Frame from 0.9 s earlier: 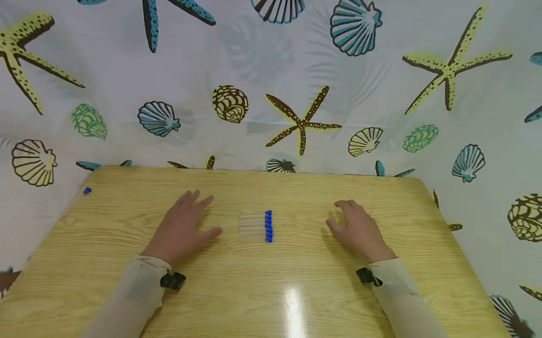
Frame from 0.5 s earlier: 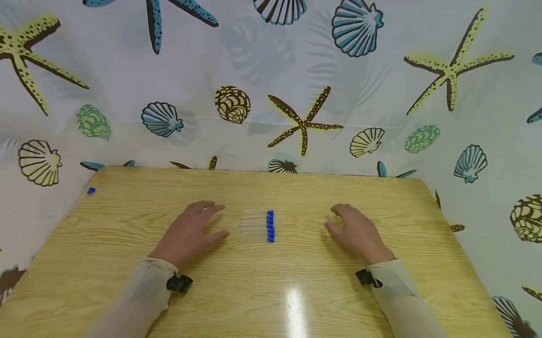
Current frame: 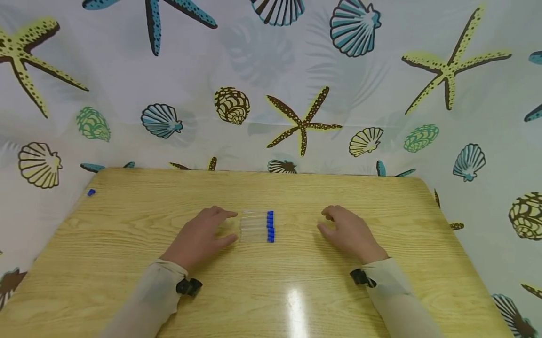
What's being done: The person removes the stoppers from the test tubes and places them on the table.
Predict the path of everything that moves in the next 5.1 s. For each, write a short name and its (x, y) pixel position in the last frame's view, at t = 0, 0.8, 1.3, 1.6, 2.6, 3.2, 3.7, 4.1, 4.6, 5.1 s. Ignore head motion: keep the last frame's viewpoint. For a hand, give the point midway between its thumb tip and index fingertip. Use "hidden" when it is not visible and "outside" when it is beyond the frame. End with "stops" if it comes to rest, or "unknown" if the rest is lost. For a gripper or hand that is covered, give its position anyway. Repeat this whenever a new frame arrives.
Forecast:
clear test tube: (254, 240) (254, 240) (254, 240) (254, 240) (254, 240) (256, 240) (256, 241) (259, 241) (261, 233) (261, 230)
blue stopper: (271, 240) (271, 240) (271, 240) (271, 240) (271, 240) (273, 240) (273, 240) (276, 238) (278, 232) (279, 227)
left hand: (227, 219) (234, 218) (232, 226) (232, 231) (231, 232) (233, 234) (233, 234) (235, 233) (236, 228) (236, 225)
right hand: (301, 215) (299, 216) (291, 220) (285, 221) (282, 225) (284, 224) (284, 223) (284, 223) (283, 221) (280, 218)

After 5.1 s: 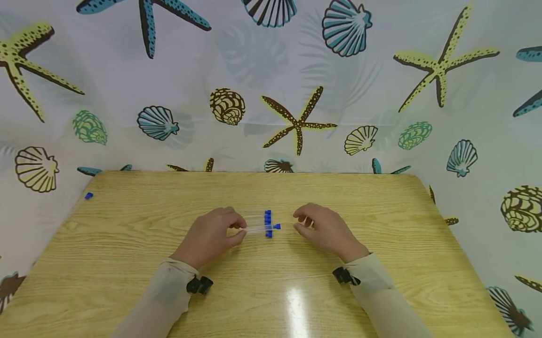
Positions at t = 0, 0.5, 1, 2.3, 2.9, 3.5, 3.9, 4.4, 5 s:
clear test tube: (258, 229) (261, 227) (265, 227) (269, 223) (270, 222) (272, 217) (270, 219) stops
blue stopper: (277, 226) (281, 224) (285, 225) (290, 221) (290, 221) (291, 218) (289, 219) stops
left hand: (234, 225) (236, 224) (238, 224) (244, 218) stops

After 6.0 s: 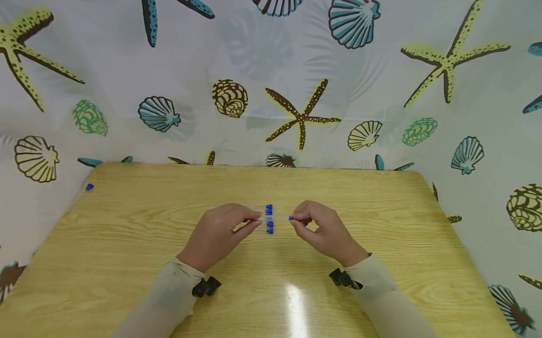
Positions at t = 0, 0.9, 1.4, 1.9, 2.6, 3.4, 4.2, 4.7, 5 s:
clear test tube: (271, 218) (272, 214) (273, 216) (273, 215) (269, 217) (259, 236) (256, 241) stops
blue stopper: (292, 218) (299, 215) (299, 216) (298, 215) (303, 212) (324, 217) (327, 222) (326, 225) (325, 228)
left hand: (249, 217) (249, 213) (249, 214) (250, 215) (245, 214) (239, 230) (234, 233) stops
right hand: (276, 218) (279, 214) (278, 214) (278, 213) (284, 210) (303, 214) (307, 219) (306, 221) (305, 223)

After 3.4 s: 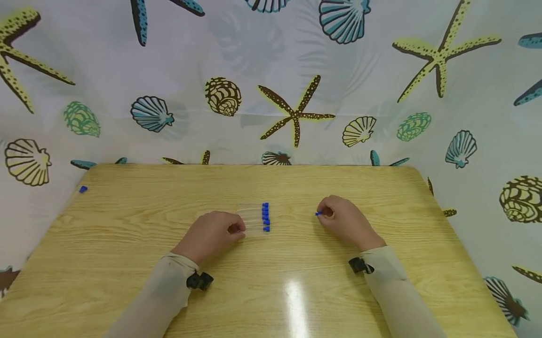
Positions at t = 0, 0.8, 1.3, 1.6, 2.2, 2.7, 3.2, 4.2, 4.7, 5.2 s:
blue stopper: (319, 214) (322, 219) (322, 222) (321, 225) stops
clear test tube: (252, 229) (252, 229) (252, 229) (252, 229) (252, 229) (252, 229) (252, 229) (252, 229) (250, 228) (253, 214)
blue stopper: (267, 229) (267, 229) (267, 229) (267, 229) (267, 229) (267, 229) (267, 229) (267, 229) (266, 228) (271, 213)
left hand: (234, 228) (230, 232) (230, 231) (230, 231) (231, 230) (227, 223) (224, 221) (227, 223) (227, 224) (230, 210)
right hand: (299, 211) (302, 216) (302, 218) (301, 221) (301, 222) (305, 215) (307, 212) (306, 208) stops

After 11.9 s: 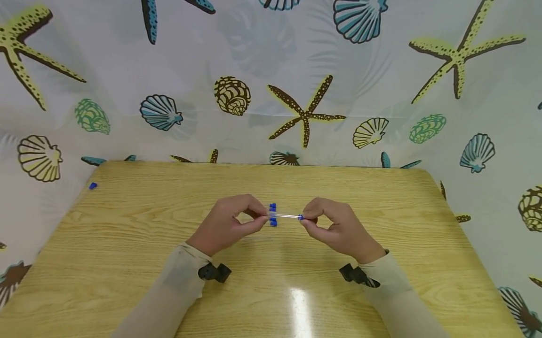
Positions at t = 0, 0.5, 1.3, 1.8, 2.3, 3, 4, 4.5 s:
clear test tube: (283, 216) (282, 214) (281, 212) (281, 211) (282, 211) (279, 209) (275, 206) (273, 208)
blue stopper: (302, 218) (298, 215) (300, 212) (303, 209) (304, 208) (303, 211) (309, 204) (314, 201)
left hand: (254, 213) (256, 214) (255, 213) (257, 212) (257, 212) (256, 209) (252, 203) (250, 203)
right hand: (285, 217) (285, 217) (283, 213) (283, 208) (286, 208) (286, 210) (290, 203) (295, 200)

